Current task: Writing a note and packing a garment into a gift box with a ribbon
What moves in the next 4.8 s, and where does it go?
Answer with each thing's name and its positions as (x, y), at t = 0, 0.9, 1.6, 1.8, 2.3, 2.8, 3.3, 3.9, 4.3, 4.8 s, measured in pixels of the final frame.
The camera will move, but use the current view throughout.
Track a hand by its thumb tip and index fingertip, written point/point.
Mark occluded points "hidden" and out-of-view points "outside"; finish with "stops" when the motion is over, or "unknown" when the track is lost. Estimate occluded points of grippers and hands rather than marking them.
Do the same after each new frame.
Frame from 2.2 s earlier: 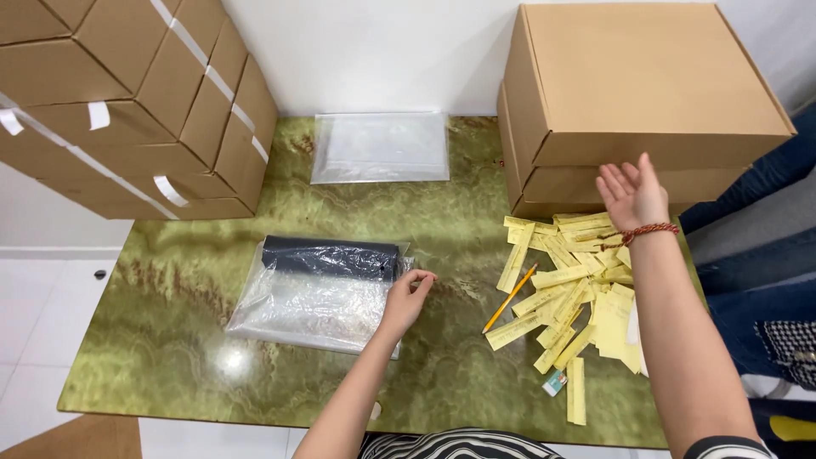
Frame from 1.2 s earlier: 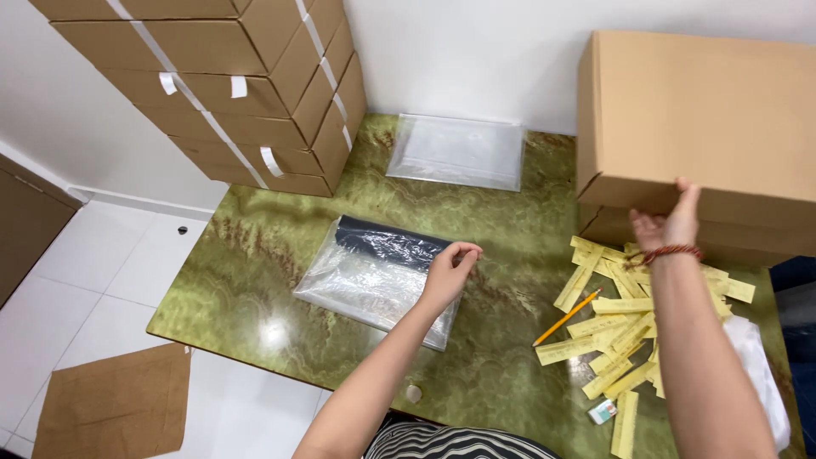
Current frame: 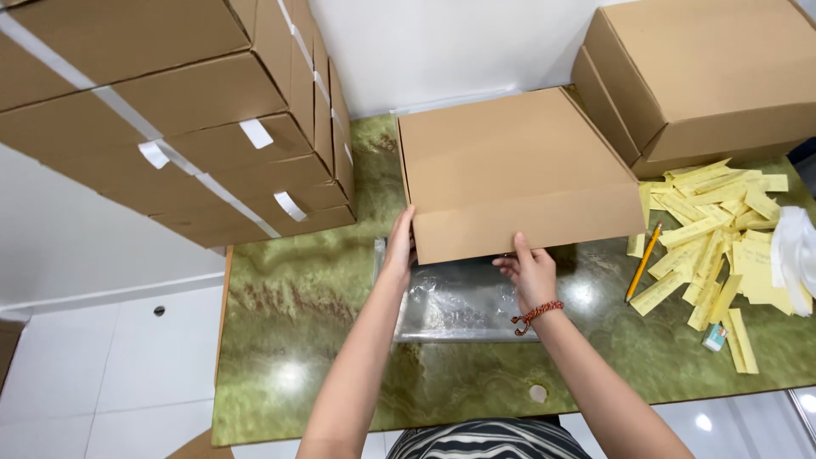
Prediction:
brown cardboard gift box: (513, 172) (502, 137) (508, 176) stops
dark rolled garment in a clear plastic bag: (462, 296) (462, 296) (462, 285) (460, 289) (480, 333) (480, 336) (481, 334) (484, 336) (483, 336) (513, 314)
left hand: (415, 200)/(408, 204) (383, 237)/(382, 229) (400, 284)/(378, 271) (396, 298)/(378, 280) (401, 336)/(391, 321) (406, 308)/(405, 307) (402, 307)/(402, 310) (406, 299)/(394, 302) (413, 296)/(400, 301) (433, 279)/(428, 276)
right hand: (517, 235)/(513, 245) outside (559, 287)/(564, 275) (537, 299)/(551, 298) (570, 367)/(577, 366) (555, 311)/(558, 309) (559, 315)/(561, 318) (570, 298)/(579, 302) (536, 294)/(551, 299) (592, 275)/(596, 275)

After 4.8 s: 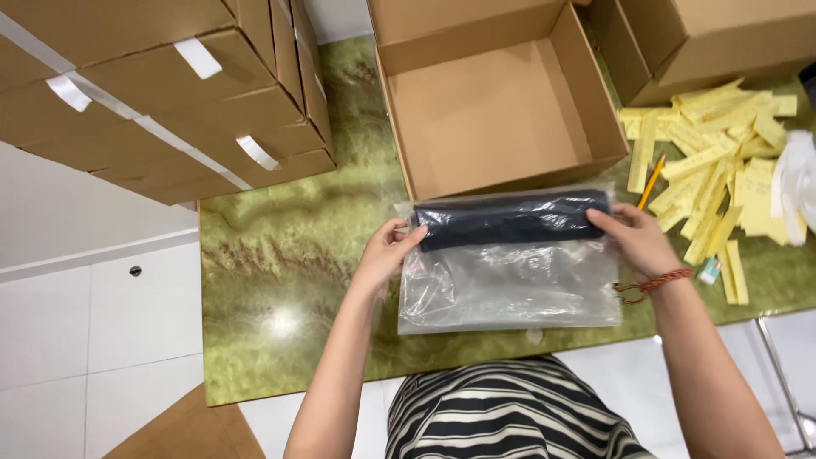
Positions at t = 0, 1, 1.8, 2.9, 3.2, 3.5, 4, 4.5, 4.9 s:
brown cardboard gift box: (495, 102) (495, 102) (476, 84) (501, 144) (497, 149) (493, 148) (488, 165) (486, 168) (485, 185)
dark rolled garment in a clear plastic bag: (509, 259) (500, 105) (475, 176) (475, 176) hidden hidden hidden hidden hidden
left hand: (423, 226)/(416, 223) (443, 106)/(406, 103) (405, 187)/(393, 178) (373, 223)/(376, 216) (375, 234)/(380, 224) (372, 241)/(377, 231) (383, 246)/(370, 224) (389, 216)/(376, 208) (388, 177)/(377, 178)
right hand: (590, 213)/(593, 213) (550, 59)/(570, 47) outside (676, 164)/(671, 171) (641, 218)/(700, 181) (638, 248)/(620, 216) (561, 298)/(596, 237) (602, 209)/(605, 203) (594, 169)/(594, 175)

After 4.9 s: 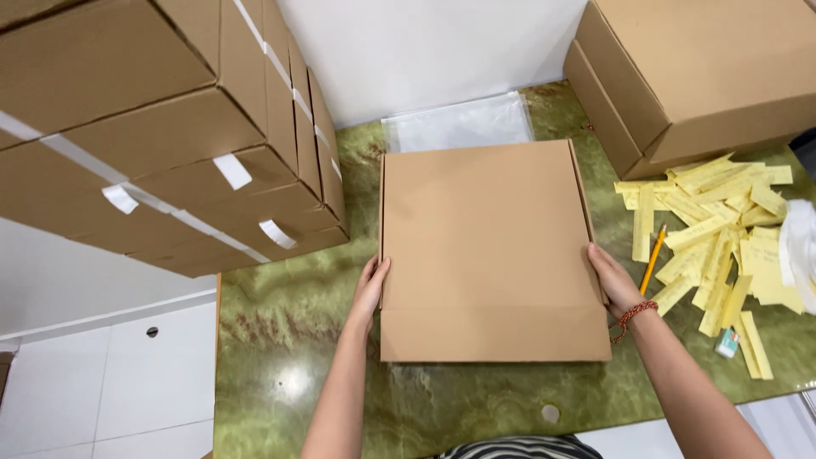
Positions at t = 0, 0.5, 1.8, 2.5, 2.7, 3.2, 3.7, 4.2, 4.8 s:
brown cardboard gift box: (490, 249) (489, 241) (519, 262) (513, 256) (513, 258) (510, 281) (505, 270) (514, 314) (499, 288)
left hand: (391, 254)/(381, 252) (383, 246)/(372, 223) (301, 253)/(338, 233) (297, 256)/(336, 231) (298, 259)/(324, 224) (289, 257)/(329, 233) (337, 271)/(307, 228) (339, 352)/(317, 301) (412, 358)/(384, 331)
right hand: (588, 242)/(591, 245) (580, 230)/(593, 207) (768, 238)/(679, 193) (744, 221)/(692, 191) (745, 223)/(691, 190) (796, 245)/(684, 219) (685, 254)/(699, 192) (700, 336)/(687, 265) (609, 343)/(622, 315)

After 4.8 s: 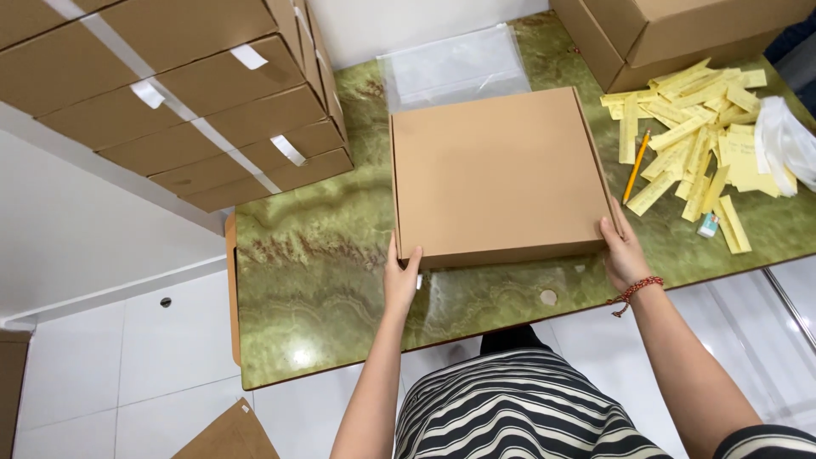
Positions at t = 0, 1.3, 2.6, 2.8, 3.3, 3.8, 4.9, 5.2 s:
white ribbon: (783, 143) outside outside outside outside outside outside outside
left hand: (421, 244)/(393, 230) (749, 210)/(758, 207) (550, 373)/(519, 328) outside/(425, 414) outside outside outside/(374, 450) outside
right hand: (599, 215)/(611, 194) (813, 187)/outside outside outside outside/(487, 438) (535, 458)/outside (591, 390)/(590, 385) (573, 357)/(575, 350)

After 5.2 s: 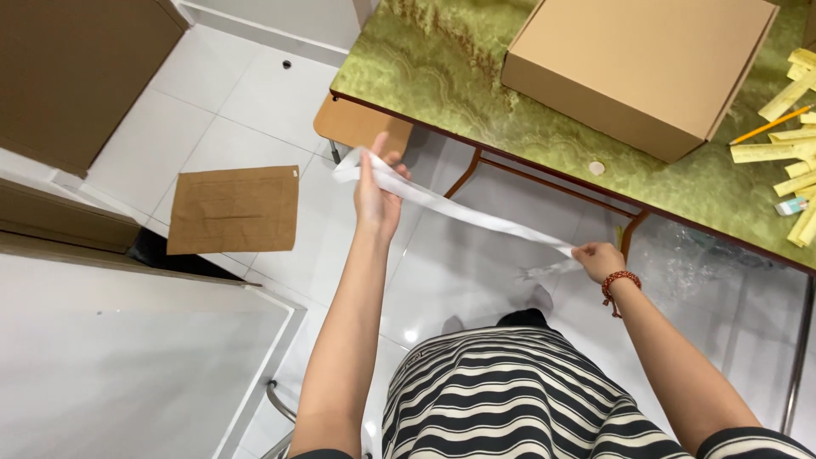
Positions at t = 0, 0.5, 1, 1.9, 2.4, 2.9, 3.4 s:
white ribbon: (459, 212) (461, 198) (480, 143) (511, 170) (590, 144) (634, 67) (642, 46)
left hand: (364, 149)/(385, 134) (487, 210)/(505, 224) (462, 188)/(473, 190) (449, 169)/(441, 180) (501, 125)/(490, 133) (538, 18)/(530, 26) outside/(536, 7)
right hand: (569, 252)/(574, 253) (467, 179)/(456, 181) (522, 149)/(526, 138) (575, 163)/(581, 171) (693, 153)/(695, 168) (740, 114)/(736, 134) (751, 88)/(743, 104)

